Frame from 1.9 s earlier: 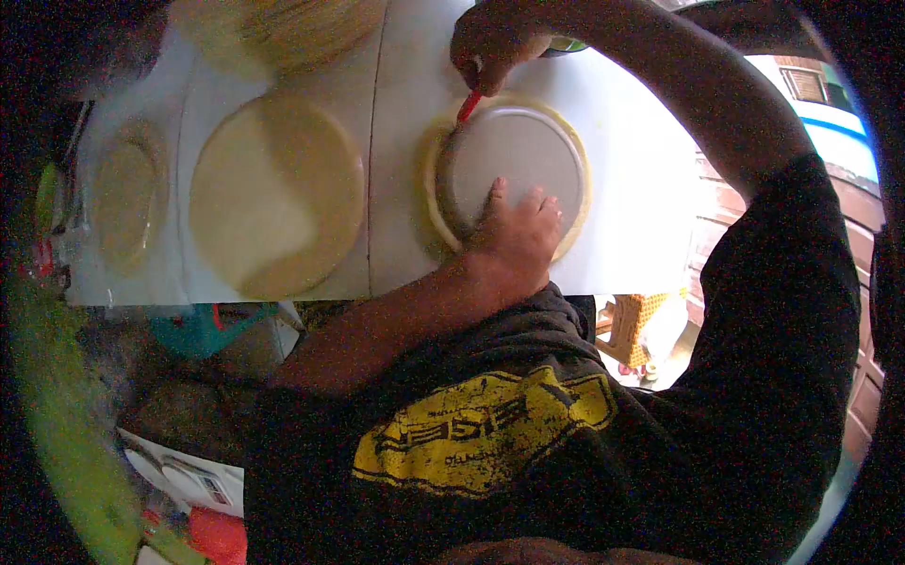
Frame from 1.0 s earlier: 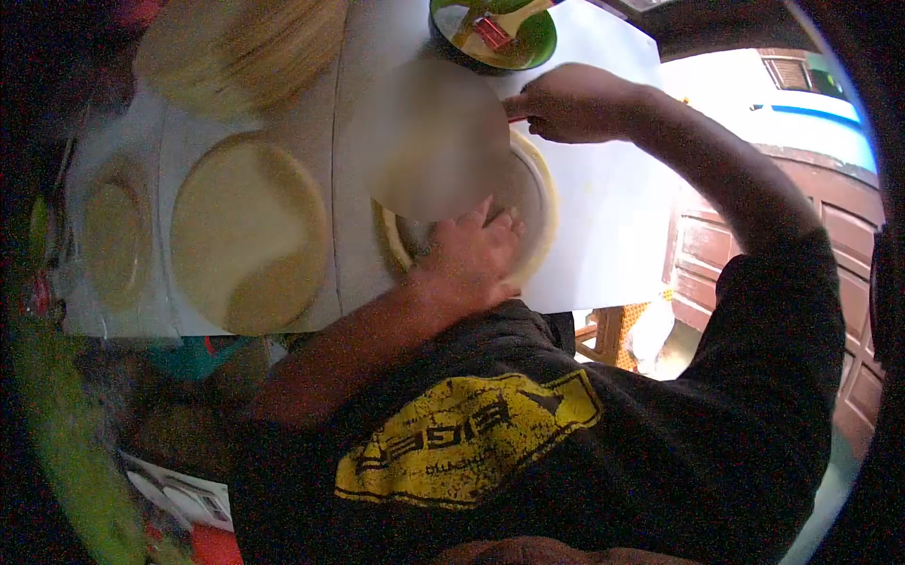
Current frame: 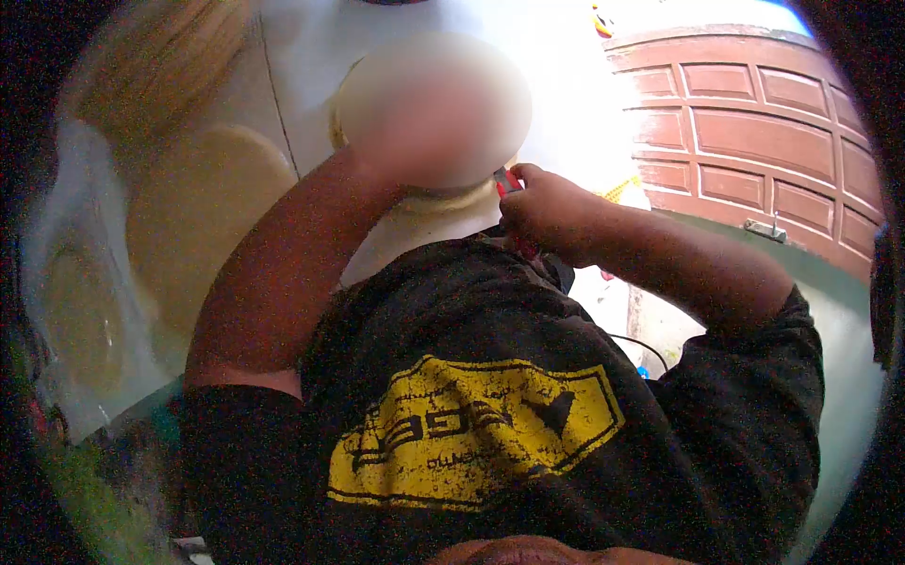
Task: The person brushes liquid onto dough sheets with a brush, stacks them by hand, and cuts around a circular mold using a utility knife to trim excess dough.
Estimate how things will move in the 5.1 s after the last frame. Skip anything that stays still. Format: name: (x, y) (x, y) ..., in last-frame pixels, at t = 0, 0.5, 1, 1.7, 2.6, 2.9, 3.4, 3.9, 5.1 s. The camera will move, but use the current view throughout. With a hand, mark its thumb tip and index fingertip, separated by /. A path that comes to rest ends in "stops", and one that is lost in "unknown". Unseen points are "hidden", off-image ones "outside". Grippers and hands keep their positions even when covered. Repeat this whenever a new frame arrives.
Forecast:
red utility knife: (512, 195) (497, 216) (483, 213) (569, 133) (577, 93) stops
round gray plate: (428, 124) (428, 124) (428, 124) (428, 124) (428, 124) (428, 124) (428, 124) (428, 124) (448, 127)
ring of excess dough: (445, 203) (445, 203) (445, 203) (445, 203) (445, 203) (445, 203) (448, 67) (687, 245) hidden
left hand: (459, 136)/(467, 120) (459, 133)/(468, 121) (469, 137)/(475, 118) (464, 142)/(489, 116) (466, 141)/(486, 118) (461, 139)/(480, 118) (471, 175)/(472, 147) (444, 151)/(412, 90) (438, 134)/(384, 99)
right hand: (515, 214)/(504, 182) (490, 220)/(488, 222) (490, 199)/(473, 208) (579, 153)/(577, 121) (493, 92)/(498, 85) (490, 87)/(495, 89) (501, 96)/(489, 98) (762, 272)/(757, 246) (505, 125)/(507, 121)

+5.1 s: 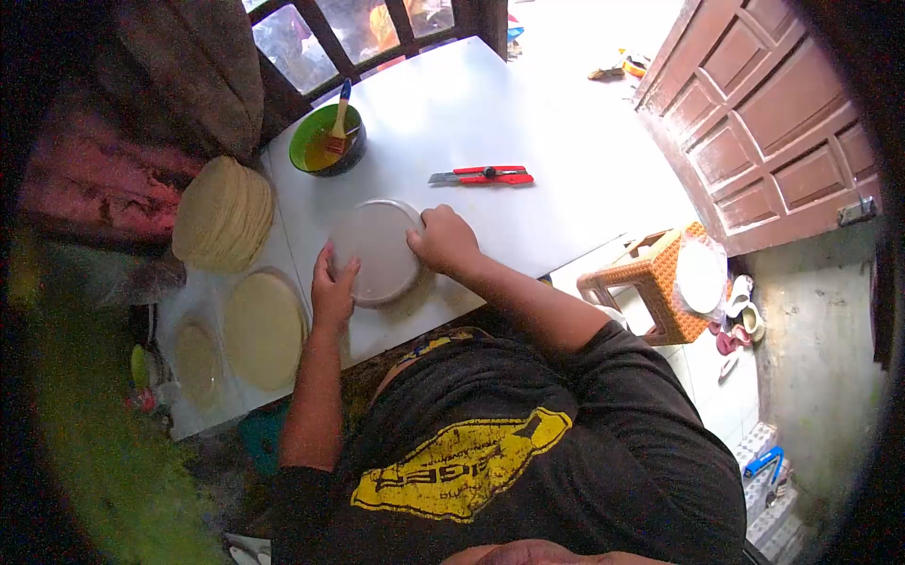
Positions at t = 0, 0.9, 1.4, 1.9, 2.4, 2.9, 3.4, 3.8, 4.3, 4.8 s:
red utility knife: (484, 175) (484, 175) (484, 175) (503, 167) (515, 201) (525, 204) stops
round gray plate: (376, 251) (372, 250) (322, 343) (470, 255) (517, 216) stops
small round stack of dough sheets: hidden hidden (379, 254) (379, 254) (379, 254) (379, 254) (385, 256) (370, 185) (461, 78) (464, 69)
left hand: (358, 261)/(334, 245) (348, 262)/(328, 249) (256, 375)/(281, 345) (429, 256)/(420, 220) (452, 246)/(427, 216) (390, 304)/(375, 273) (360, 301)/(343, 273) (361, 215)/(366, 202) (429, 78)/(431, 87) (337, 228)/(340, 185)
right hand: (410, 236)/(428, 229) (401, 234)/(413, 209) (356, 416)/(312, 384) (513, 177)/(510, 161) (530, 215)/(533, 198) (391, 222)/(404, 202) (380, 225)/(385, 209) (372, 146)/(377, 129) (476, 50)/(484, 52) (479, 46)/(484, 43)

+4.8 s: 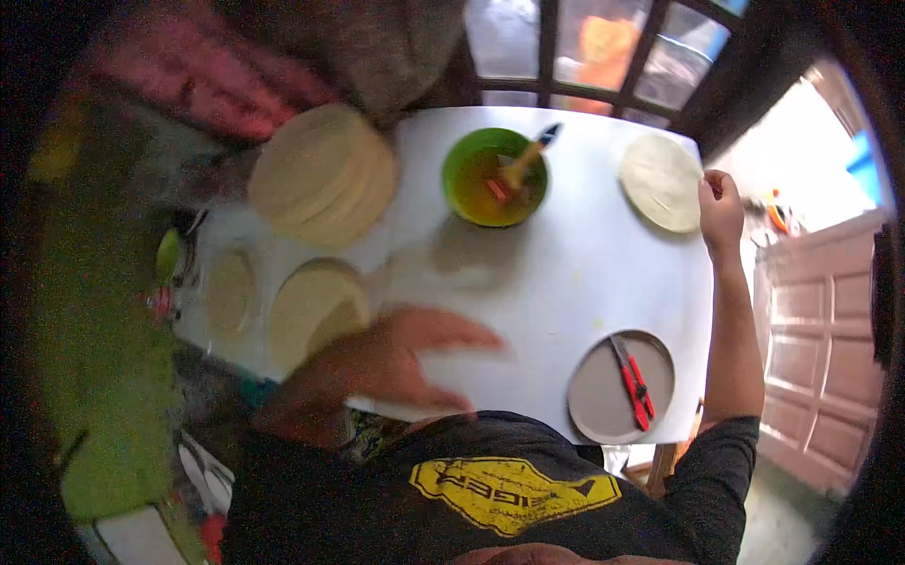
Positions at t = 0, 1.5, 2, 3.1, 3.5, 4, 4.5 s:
bunch of large dough sheets: hidden (225, 213) (284, 308) (294, 339) (328, 313) (310, 317) (310, 317)
single dough sheet: hidden hidden hidden (340, 387) (340, 387) (400, 317) (420, 336)
left hand: (461, 387)/(486, 329) (209, 261)/(225, 243) (264, 341)/(264, 327) (222, 362)/(232, 341) (275, 358)/(252, 333) (408, 319)/(412, 274) (450, 305)/(480, 274)
right hand: (695, 176)/(699, 171) (142, 293)/(146, 232) (217, 321)/(217, 283) (250, 342)/(265, 300) (364, 296)/(379, 276) (476, 268)/(483, 259) (468, 310)/(464, 300)

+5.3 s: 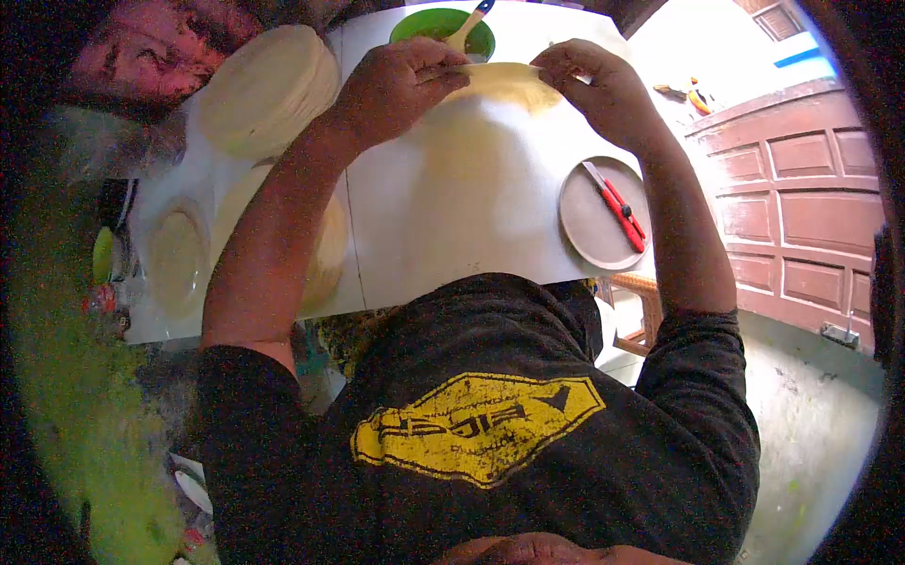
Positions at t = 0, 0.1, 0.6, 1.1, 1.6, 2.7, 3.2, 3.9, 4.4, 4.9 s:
single dough sheet: (501, 89) (500, 102) (451, 179) (428, 182) stops
bunch of large dough sheets: hidden hidden hidden (260, 78) (260, 78) (150, 133) (140, 282) (263, 240) stops
left hand: (468, 89)/(460, 78) (463, 108)/(456, 101) (424, 251)/(423, 237) (207, 97)/(196, 96) (219, 87)/(196, 87) (137, 146)/(154, 121) (136, 346)/(135, 322) (250, 295)/(218, 291) (212, 104)/(201, 103) (241, 61)/(237, 72)
right hand: (547, 80)/(540, 73) (544, 107)/(537, 98) (501, 221)/(494, 209) (282, 40)/(296, 30) (289, 49)/(296, 31) (77, 138)/(84, 102) (74, 268)/(88, 215) (285, 188)/(302, 173) (309, 45)/(320, 36) (287, 42)/(302, 29)

